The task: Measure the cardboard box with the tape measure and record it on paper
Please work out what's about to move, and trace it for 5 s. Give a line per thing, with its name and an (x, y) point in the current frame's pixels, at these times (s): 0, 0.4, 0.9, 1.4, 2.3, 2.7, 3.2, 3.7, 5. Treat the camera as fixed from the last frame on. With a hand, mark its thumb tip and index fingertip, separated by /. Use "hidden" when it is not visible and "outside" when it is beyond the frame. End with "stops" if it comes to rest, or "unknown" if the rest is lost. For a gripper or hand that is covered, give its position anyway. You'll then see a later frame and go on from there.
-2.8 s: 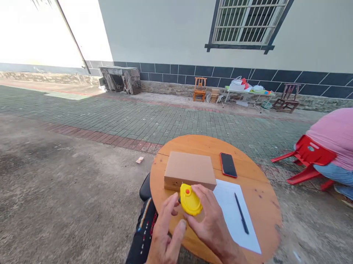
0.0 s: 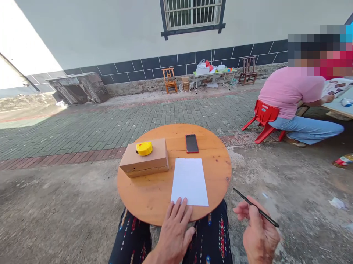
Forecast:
black pen: (256, 208) (219, 181) (214, 179) (214, 179) (217, 183) (216, 187) (214, 180) (210, 180) (208, 179)
left hand: (192, 227)/(194, 208) (192, 226)/(191, 206) (190, 226)/(191, 206) (187, 222)/(189, 207) (184, 219)/(188, 208) (183, 216)/(187, 208) (190, 207)/(194, 198) (190, 205)/(193, 197) (193, 207)/(194, 195)
right hand: (251, 205)/(247, 198) (215, 179)/(214, 178) (209, 178)/(208, 174) (212, 178)/(209, 173) (211, 179)/(210, 179) (208, 180)/(207, 179) (200, 173)/(199, 173) (196, 173)/(195, 174) (195, 173)/(194, 175)

